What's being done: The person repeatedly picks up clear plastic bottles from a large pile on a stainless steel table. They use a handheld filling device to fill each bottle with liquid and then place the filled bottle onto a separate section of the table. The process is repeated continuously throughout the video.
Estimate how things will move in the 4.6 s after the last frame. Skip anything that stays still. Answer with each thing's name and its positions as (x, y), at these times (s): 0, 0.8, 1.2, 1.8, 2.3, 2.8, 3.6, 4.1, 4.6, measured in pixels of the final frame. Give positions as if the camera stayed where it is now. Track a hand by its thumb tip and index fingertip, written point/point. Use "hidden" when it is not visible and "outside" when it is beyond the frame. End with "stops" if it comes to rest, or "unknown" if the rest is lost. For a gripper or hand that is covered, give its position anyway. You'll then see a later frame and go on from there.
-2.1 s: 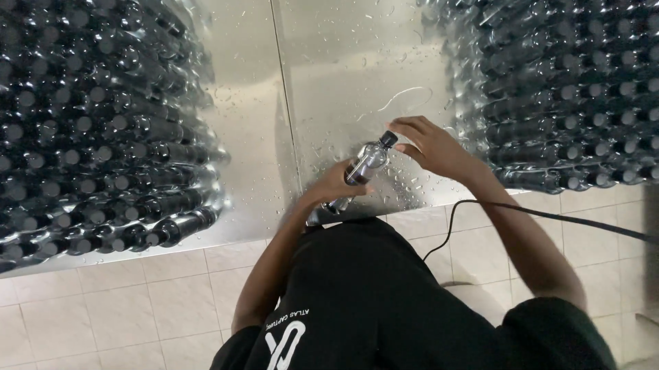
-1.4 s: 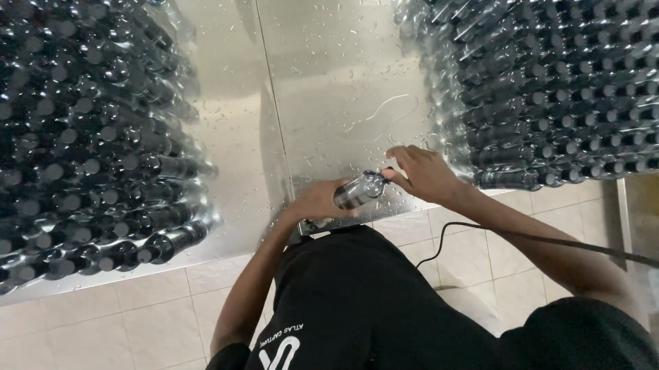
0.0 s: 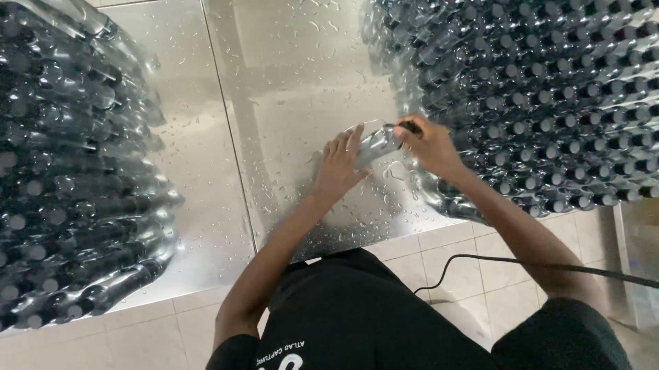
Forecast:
clear plastic bottle with black cap: (373, 147) (431, 36) hidden hidden hidden hidden hidden hidden hidden
clear plastic bottle with black cap: hidden hidden (137, 206) (122, 201) (253, 202) (308, 203) (313, 215) (319, 219) (318, 213)
left hand: (367, 168)/(358, 128) (272, 238)/(246, 223) (247, 253)/(217, 235) (201, 270)/(160, 255) (264, 227)/(247, 198) (317, 216)/(316, 212) (311, 247)/(314, 225) (315, 248)/(314, 222) (318, 238)/(317, 215)
right hand: (395, 130)/(398, 125) (436, 16)/(447, 12) (336, 70)/(337, 38) (102, 225)/(82, 200) (221, 213)/(241, 156) (352, 194)/(373, 172) (334, 197)/(328, 183) (333, 194)/(353, 193) (364, 152)/(375, 176)

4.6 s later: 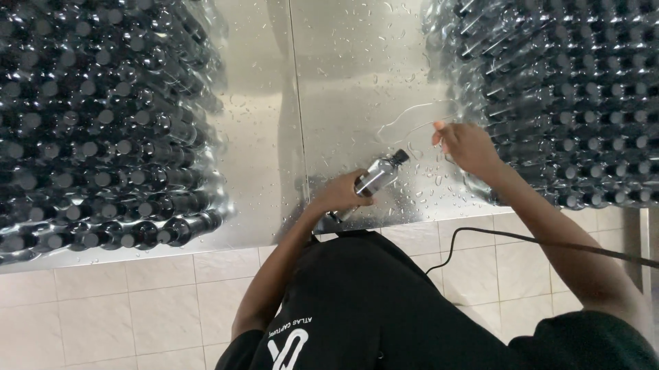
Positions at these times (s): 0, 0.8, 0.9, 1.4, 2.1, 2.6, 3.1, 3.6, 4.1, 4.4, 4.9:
clear plastic bottle with black cap: (369, 184) (362, 181) (361, 185) (366, 183) (388, 189) (414, 147) (489, 67) hidden hidden hidden hidden
clear plastic bottle with black cap: (192, 227) (192, 227) (192, 227) (192, 227) (192, 227) (192, 227) (192, 227) (192, 227) (191, 224) (207, 224) (323, 179)
left hand: (377, 203)/(373, 182) (369, 200)/(366, 186) (370, 205)/(369, 189) (371, 205)/(369, 176) (391, 183)/(396, 177) (408, 153)/(422, 128) (349, 192)/(336, 164) (286, 228)/(271, 219) (227, 206)/(186, 226) (225, 211)/(210, 213) (346, 182)/(340, 176)
right hand: (438, 119)/(438, 148) (393, 154)/(388, 138) (394, 161)/(392, 149) (400, 174)/(409, 154) (429, 175)/(440, 191) (461, 134)/(461, 137) (507, 48)/(518, 43) (515, 37)/(563, 19) (348, 143)/(350, 130) (350, 165)/(352, 151) (392, 175)/(397, 163)

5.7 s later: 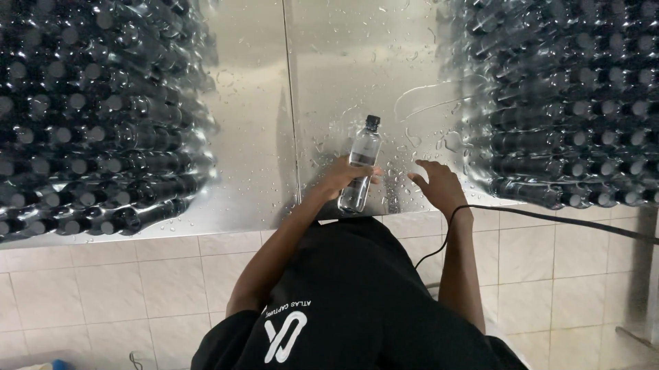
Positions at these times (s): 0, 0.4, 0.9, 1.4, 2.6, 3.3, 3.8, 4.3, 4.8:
clear plastic bottle with black cap: (360, 164) (359, 167) (344, 187) (343, 182) (377, 211) (394, 159) (424, 147) (509, 63) hidden
left hand: (375, 171)/(372, 166) (374, 175)/(371, 164) (360, 208)/(367, 180) (357, 192)/(359, 180) (371, 234)/(378, 229) (388, 164)/(398, 150) (422, 179)/(419, 139) (330, 180)/(315, 156) (291, 203)/(277, 182)
right hand: (412, 174)/(416, 161) (407, 149)/(412, 135) (386, 171)/(379, 146) (395, 159)/(393, 137) (411, 213)/(425, 202) (443, 138)/(434, 177) (440, 143)/(442, 130) (530, 49)/(541, 48) (528, 47)/(566, 34)

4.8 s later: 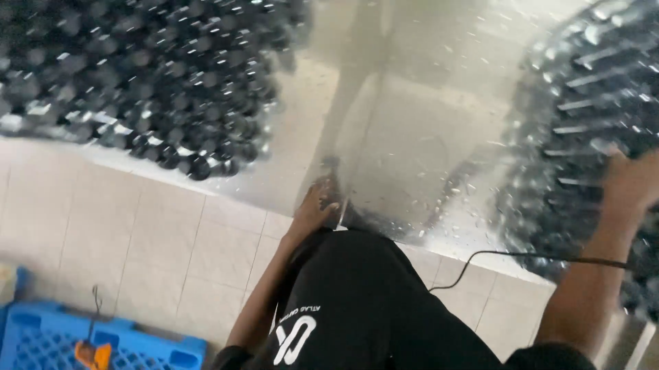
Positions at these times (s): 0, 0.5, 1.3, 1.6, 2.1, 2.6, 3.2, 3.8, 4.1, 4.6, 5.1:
clear plastic bottle with black cap: hidden (225, 147) (347, 167) (391, 181) (413, 190) (422, 203) (416, 209) (429, 232) (446, 238) (471, 213) (575, 180)
left hand: (337, 205)/(329, 181) (257, 186)/(243, 177) (366, 190)/(352, 159) (405, 192)/(400, 187) (424, 200)/(419, 193) (418, 230)/(421, 208) (410, 232)/(419, 194) (421, 258)/(419, 250) (432, 262)/(430, 257) (455, 217)/(478, 205) (436, 205)/(447, 169)
right hand: (613, 146)/(654, 149) (257, 163)/(253, 127) (343, 162)/(378, 123) (442, 178)/(462, 166) (459, 190)/(466, 178) (460, 190)/(455, 173) (458, 190)/(459, 217) (460, 238)/(468, 222) (493, 228)/(483, 243) (518, 219)/(502, 224) (594, 179)/(600, 176)

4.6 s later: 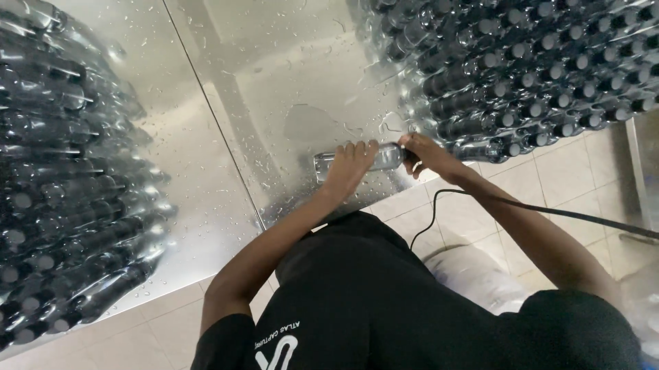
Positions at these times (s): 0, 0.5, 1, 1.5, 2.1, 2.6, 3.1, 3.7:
clear plastic bottle with black cap: (362, 160) (416, 72) hidden hidden hidden hidden hidden hidden
clear plastic bottle with black cap: hidden hidden hidden (123, 229) (138, 221) (273, 186) (313, 175) (314, 165)
left hand: (362, 167)/(371, 145) (333, 174)/(316, 138) (279, 224)/(254, 203) (229, 251)/(205, 241) (188, 254)/(141, 258) (285, 206)/(275, 183) (324, 181)/(321, 175) (327, 180)/(318, 162)
right hand: (403, 136)/(400, 147) (431, 58)/(438, 50) (438, 50)/(464, 19) (210, 210)/(213, 179) (114, 260)/(106, 209) (246, 195)/(273, 154) (352, 165)/(369, 143) (342, 150)/(346, 128)

